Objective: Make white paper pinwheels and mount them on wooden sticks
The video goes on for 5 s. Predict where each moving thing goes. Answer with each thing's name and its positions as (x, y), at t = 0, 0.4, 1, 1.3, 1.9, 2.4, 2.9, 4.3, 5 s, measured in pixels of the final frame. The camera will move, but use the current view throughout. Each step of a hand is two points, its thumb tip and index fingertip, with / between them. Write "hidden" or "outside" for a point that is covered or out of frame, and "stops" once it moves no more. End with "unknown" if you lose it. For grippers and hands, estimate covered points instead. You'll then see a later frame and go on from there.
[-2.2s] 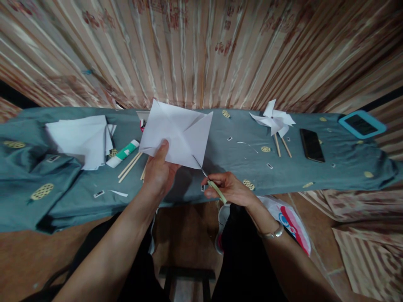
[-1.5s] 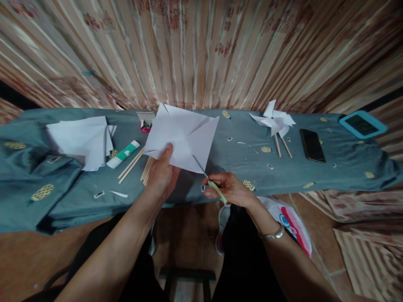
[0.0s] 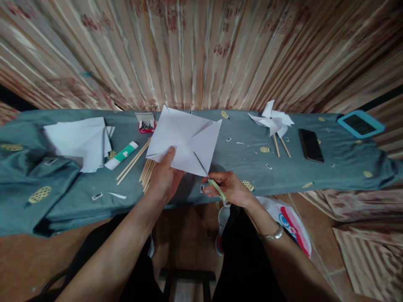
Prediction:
white paper square with diagonal cuts: (184, 140) (189, 143) (190, 143) (193, 145) (192, 145) (190, 144) (185, 141) (204, 164) (204, 165)
green-handled scissors: (210, 180) (212, 179) (211, 179) (213, 179) (211, 178) (211, 178) (211, 185) (250, 156) (250, 157)
left hand: (175, 146)/(175, 137) (179, 149)/(178, 138) (181, 150)/(180, 138) (182, 152)/(185, 142) (181, 152)/(180, 140) (180, 151)/(179, 140) (174, 149)/(173, 136) (197, 176)/(203, 163) (204, 176)/(206, 165)
right hand: (201, 197)/(202, 188) (202, 197)/(200, 185) (202, 195)/(201, 186) (202, 194)/(203, 188) (200, 193)/(204, 190) (199, 193)/(204, 189) (204, 200)/(205, 191) (246, 163)/(253, 159) (234, 153)/(229, 149)

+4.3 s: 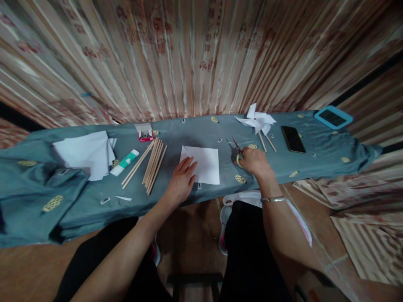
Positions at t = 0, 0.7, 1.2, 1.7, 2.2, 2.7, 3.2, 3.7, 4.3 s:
left hand: (194, 175)/(198, 163) (201, 175)/(202, 165) (200, 176)/(202, 165) (201, 177)/(201, 166) (201, 177)/(201, 166) (201, 176)/(201, 166) (200, 176)/(200, 165) (199, 178)/(199, 166) (181, 192)/(181, 181)
right hand: (238, 160)/(243, 156) (224, 152)/(221, 149) (194, 154)/(188, 154) (191, 150)/(185, 151) (189, 148)/(181, 146) (205, 160)/(212, 143) (205, 157)/(211, 143) (215, 151)/(216, 142) (219, 151)/(216, 143)

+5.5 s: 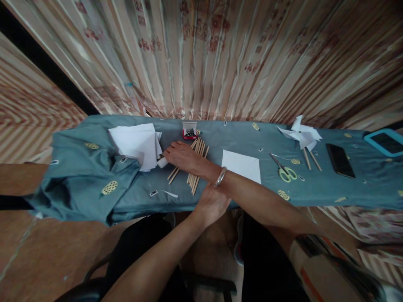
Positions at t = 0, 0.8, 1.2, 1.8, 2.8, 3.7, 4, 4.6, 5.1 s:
green and white glue stick: (169, 157) (252, 168) (260, 163) (264, 160) (261, 161) (261, 166) (265, 164) (262, 162) (257, 162)
white glue stick cap: (161, 163) (238, 169) (245, 167) (211, 163) (214, 168) stops
left hand: (229, 194)/(234, 186) (240, 176)/(236, 166) (250, 173)/(242, 166) (211, 164)/(211, 158) (247, 193)/(249, 179) stops
right hand: (169, 155)/(169, 158) (256, 173)/(250, 166) (262, 164)/(255, 161) (264, 157)/(256, 160) (260, 158)/(255, 163) (257, 168)/(256, 164) (265, 161)/(260, 164) (256, 162)/(255, 167) (250, 164)/(252, 167)

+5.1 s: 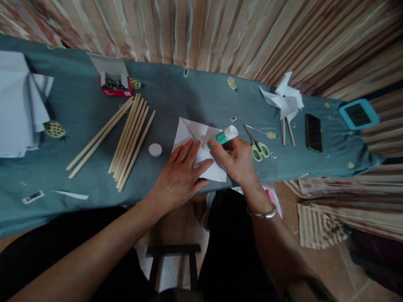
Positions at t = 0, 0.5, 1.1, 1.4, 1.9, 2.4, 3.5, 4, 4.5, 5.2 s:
green and white glue stick: (221, 138) (215, 137) (213, 137) (213, 138) (215, 140) (217, 138) (242, 130) (216, 146) (211, 150) (192, 159)
white glue stick cap: (155, 149) (155, 149) (155, 149) (155, 149) (155, 149) (155, 149) (156, 150) (163, 144) (168, 149) (161, 161)
left hand: (205, 182)/(212, 161) (205, 182)/(211, 161) (205, 182)/(210, 161) (205, 183)/(209, 162) (205, 182)/(211, 161) (205, 183)/(212, 161) (162, 156)/(164, 140) (170, 153)/(165, 136) (177, 160)/(171, 141) (180, 169)/(174, 151)
right hand: (210, 143)/(215, 146) (203, 144)/(209, 145) (201, 145)/(207, 146) (201, 146)/(207, 147) (203, 147)/(209, 149) (206, 146)/(211, 148) (232, 128)/(228, 129) (206, 149)/(203, 141) (200, 152)/(199, 143) (181, 163)/(185, 154)

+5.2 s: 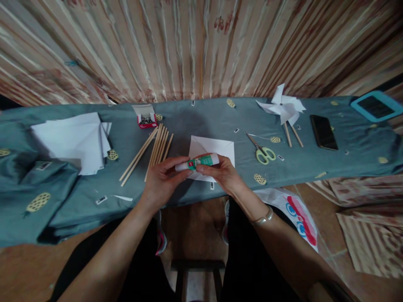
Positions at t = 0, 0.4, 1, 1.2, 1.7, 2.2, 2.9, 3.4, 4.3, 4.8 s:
green and white glue stick: (201, 161) (147, 145) (128, 151) (135, 153) stops
white glue stick cap: (181, 167) (129, 156) (117, 161) (116, 162) (113, 165) stops
left hand: (195, 172)/(190, 161) (148, 156)/(142, 149) (124, 160)/(117, 156) (150, 165)/(143, 151) (216, 181)/(217, 174) (214, 181)/(216, 178) (212, 183)/(214, 181) (210, 183)/(214, 174) stops
right hand: (195, 167)/(197, 161) (201, 160)/(199, 153) (220, 160)/(217, 155) (229, 159)/(223, 155) (232, 165)/(219, 163) (238, 170)/(222, 168) (226, 177)/(227, 176) (218, 167)/(218, 167) (215, 164)/(213, 165) (214, 164)/(213, 164)

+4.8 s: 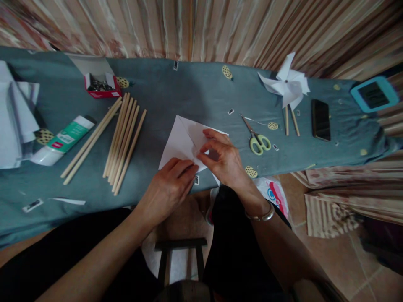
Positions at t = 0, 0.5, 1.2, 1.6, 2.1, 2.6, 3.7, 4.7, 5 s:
white paper square with diagonal cuts: (193, 148) (193, 148) (193, 147) (194, 149) (193, 151) (186, 160) stops
left hand: (193, 177)/(200, 169) (193, 177)/(199, 169) (192, 177)/(197, 171) (194, 177)/(198, 169) (183, 175)/(189, 167) (176, 179)/(182, 168) (187, 196)/(191, 190) (190, 194)/(197, 184) (190, 194)/(197, 184)
right hand: (200, 154)/(199, 155) (202, 155)/(192, 156) (198, 162)/(188, 153) (217, 153)/(207, 136) (221, 139)/(216, 130) (215, 159)/(212, 152) (207, 184)/(205, 181) (199, 168)/(198, 170) (199, 169)/(198, 169)

